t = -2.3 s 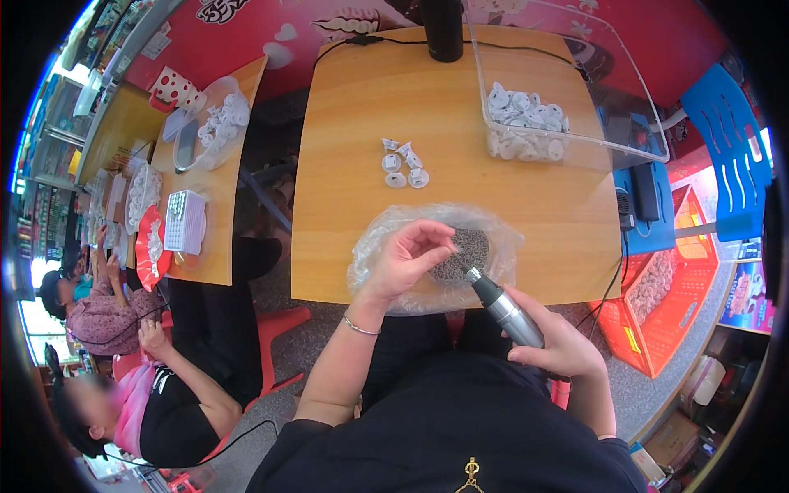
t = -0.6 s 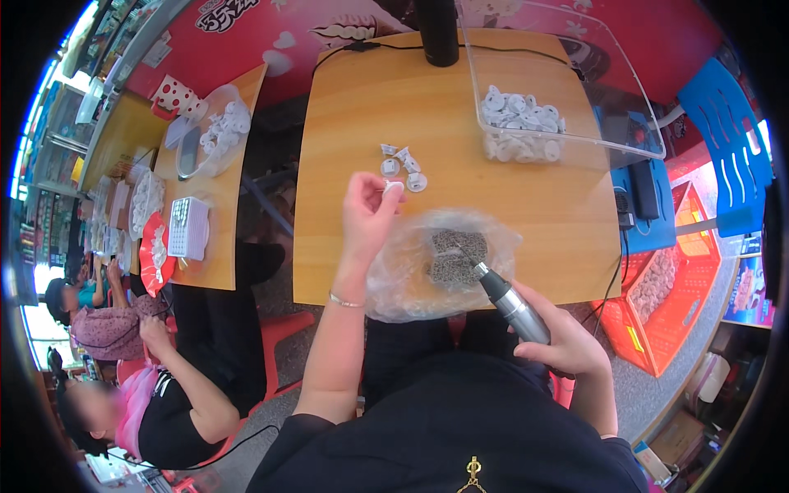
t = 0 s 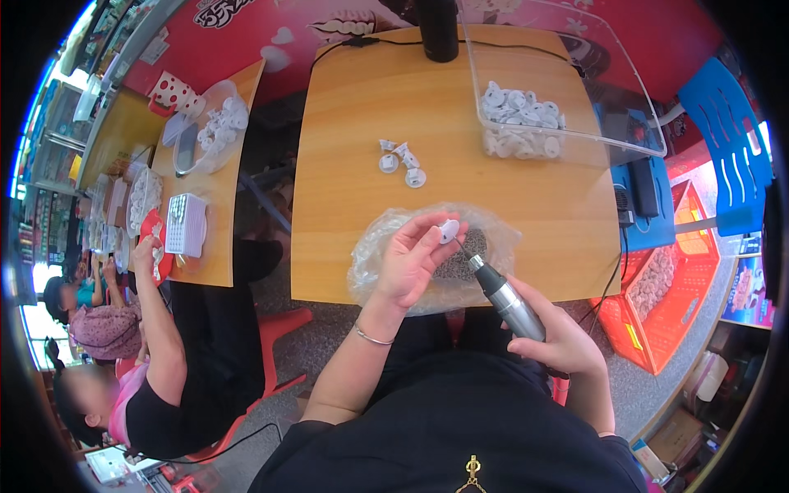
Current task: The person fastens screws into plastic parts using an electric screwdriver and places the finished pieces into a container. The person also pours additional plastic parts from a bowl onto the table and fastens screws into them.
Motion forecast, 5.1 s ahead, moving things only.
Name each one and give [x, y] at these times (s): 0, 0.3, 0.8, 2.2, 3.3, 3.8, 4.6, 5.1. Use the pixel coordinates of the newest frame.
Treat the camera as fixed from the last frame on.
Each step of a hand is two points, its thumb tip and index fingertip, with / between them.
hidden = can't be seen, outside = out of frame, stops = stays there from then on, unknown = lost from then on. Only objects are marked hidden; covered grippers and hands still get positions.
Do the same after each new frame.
silver and black electric screwdriver: [508, 301] [503, 302] [510, 296] [502, 299] [501, 301] [504, 301] [524, 297] [521, 298]
right hand: [509, 349]/[511, 277] [506, 349]/[507, 277] [512, 345]/[513, 273] [504, 349]/[506, 276] [502, 349]/[506, 275] [507, 353]/[510, 274] [525, 343]/[527, 273] [525, 344]/[526, 275]

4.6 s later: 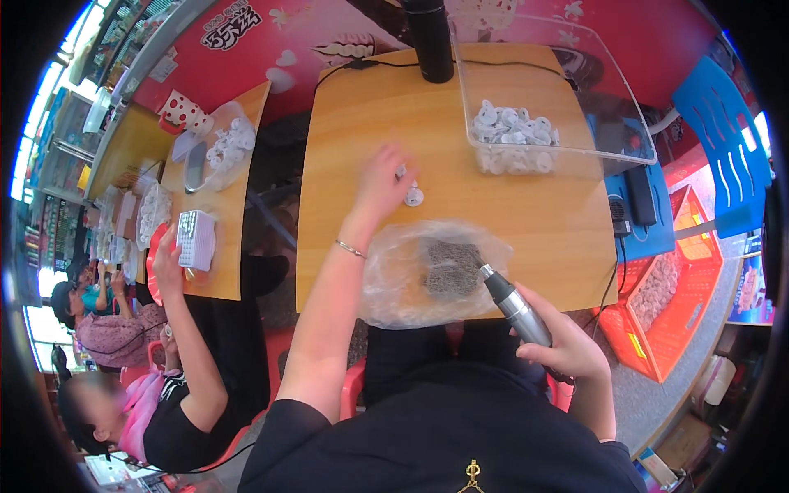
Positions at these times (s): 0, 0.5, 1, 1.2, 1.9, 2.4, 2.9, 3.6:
silver and black electric screwdriver: [517, 308] [514, 310] [511, 312] [511, 313] [500, 315] [491, 314] stops
left hand: [415, 166]/[410, 156] [440, 237]/[436, 231] [451, 273]/[450, 269] [451, 270]/[449, 267] [441, 265]/[440, 255] [426, 250]/[432, 238] [428, 251]/[433, 230] [435, 252]/[437, 237]
right hand: [518, 352]/[520, 286] [519, 354]/[520, 287] [517, 354]/[517, 289] [516, 355]/[516, 290] [504, 358]/[505, 292] [493, 364]/[493, 289] [493, 361]/[493, 289] [494, 353]/[499, 281]

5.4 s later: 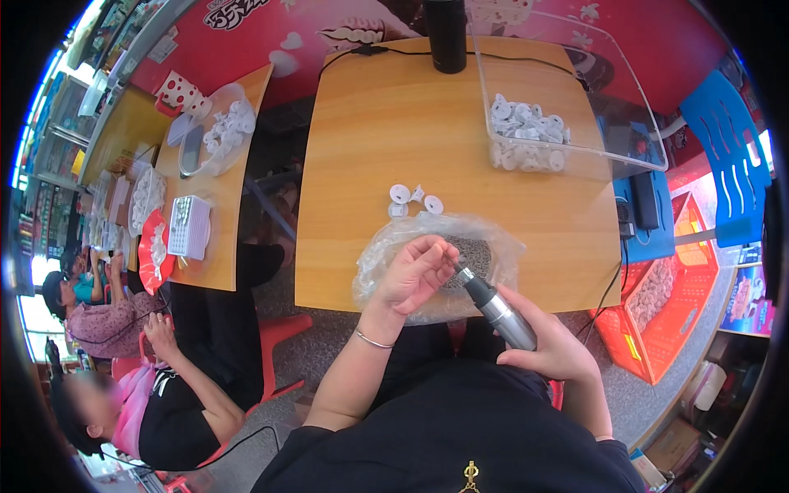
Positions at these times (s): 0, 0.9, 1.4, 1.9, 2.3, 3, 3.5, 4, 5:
silver and black electric screwdriver: [498, 311] [505, 309] [523, 304] [522, 305] [509, 315] [500, 312] stops
white plastic part: [399, 194] [399, 194] [410, 200] [422, 207] [419, 244] [435, 249] [437, 250] stops
left hand: [438, 243]/[444, 243] [429, 243]/[439, 232] [434, 210]/[436, 186] [434, 218]/[424, 186] [403, 241]/[425, 219] [421, 246]/[443, 225] [427, 249]/[445, 227] [429, 249]/[445, 227] [438, 255]/[447, 225]
right hand: [500, 360]/[504, 286] [505, 359]/[510, 284] [518, 355]/[525, 278] [520, 359]/[524, 280] [510, 367]/[512, 287] [498, 361]/[505, 287] [500, 359]/[507, 283] stops

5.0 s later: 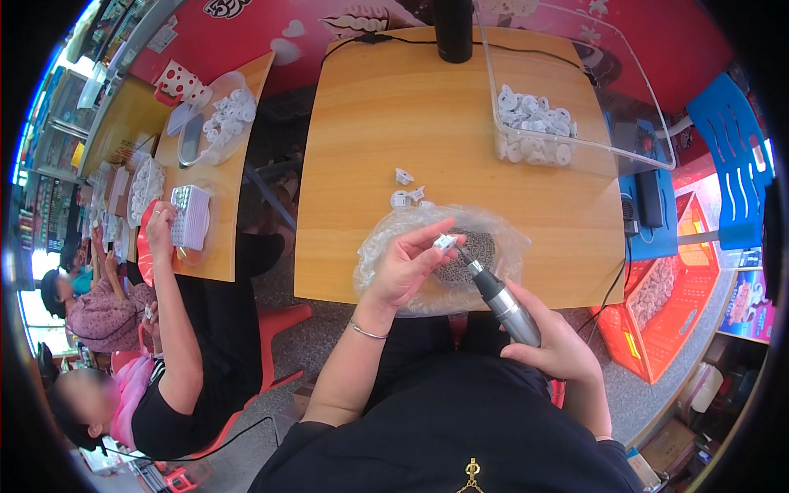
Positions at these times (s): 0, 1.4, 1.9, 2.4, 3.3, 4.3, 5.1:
silver and black electric screwdriver: [505, 304] [506, 301] [507, 301] [505, 302] [525, 292] [512, 296] [516, 296]
white plastic part: [445, 243] [446, 241] [447, 241] [446, 242] [467, 160] hidden hidden
white plastic part: [417, 195] [417, 195] [417, 195] [417, 195] [417, 195] [417, 195] [414, 217]
left hand: [441, 248]/[451, 217] [440, 243]/[453, 218] [441, 243]/[454, 218] [443, 245]/[454, 220] [474, 172]/[478, 140] outside [425, 188]/[417, 179]
right hand: [505, 351]/[511, 281] [504, 351]/[513, 276] [505, 349]/[513, 275] [505, 346]/[514, 275] [519, 343]/[532, 272] [514, 341]/[524, 271] [518, 340]/[525, 274]

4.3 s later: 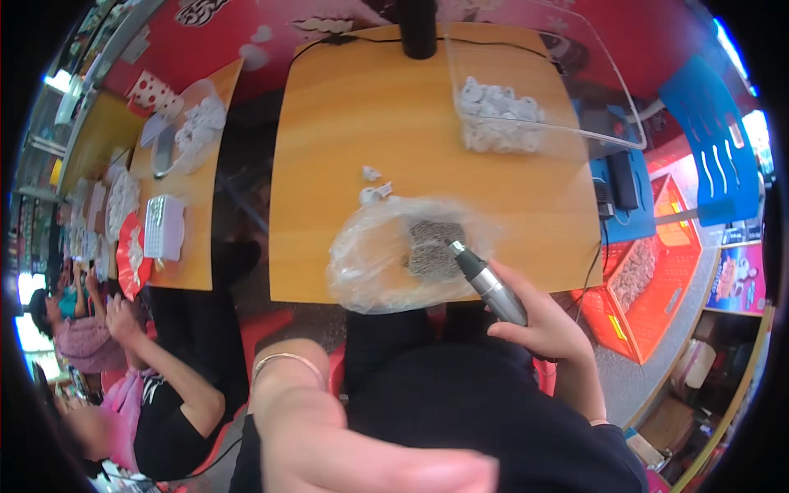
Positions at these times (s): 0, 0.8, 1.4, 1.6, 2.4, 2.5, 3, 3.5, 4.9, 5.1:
white plastic part: [385, 190] [385, 211] [385, 225] [423, 260] [425, 256] [426, 256] [401, 246] [395, 245] [403, 239] [402, 238]
left hand: outside [398, 183]/[389, 175] [376, 208]/[399, 203] [447, 254]/[445, 245] [449, 254]/[445, 247] [445, 252]/[442, 246] [431, 245]/[430, 243] [429, 242]/[425, 244] [425, 221]/[432, 229] [423, 222]/[431, 231]

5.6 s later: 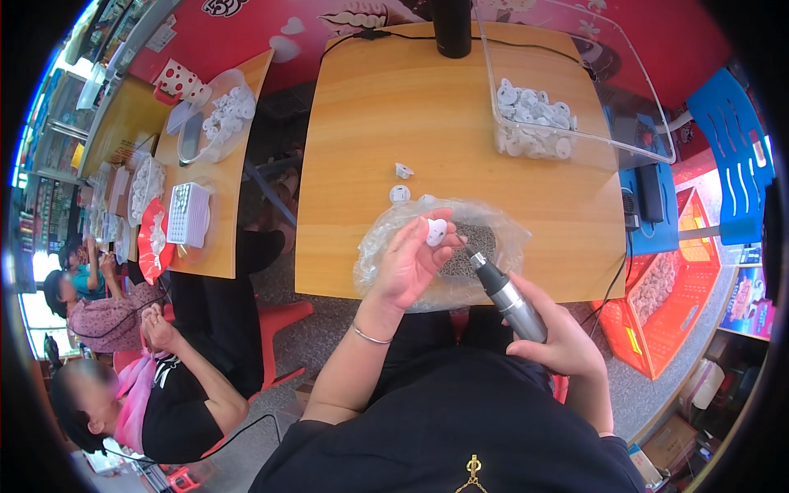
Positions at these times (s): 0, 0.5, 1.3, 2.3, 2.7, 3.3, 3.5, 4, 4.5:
white plastic part: [435, 230] [441, 225] [428, 237] [426, 236] [436, 223] [445, 228] [448, 229] stops
left hand: [421, 216]/[449, 211] [427, 216]/[447, 203] [447, 233]/[454, 236] [455, 241]/[457, 245] [427, 210]/[449, 203] unknown

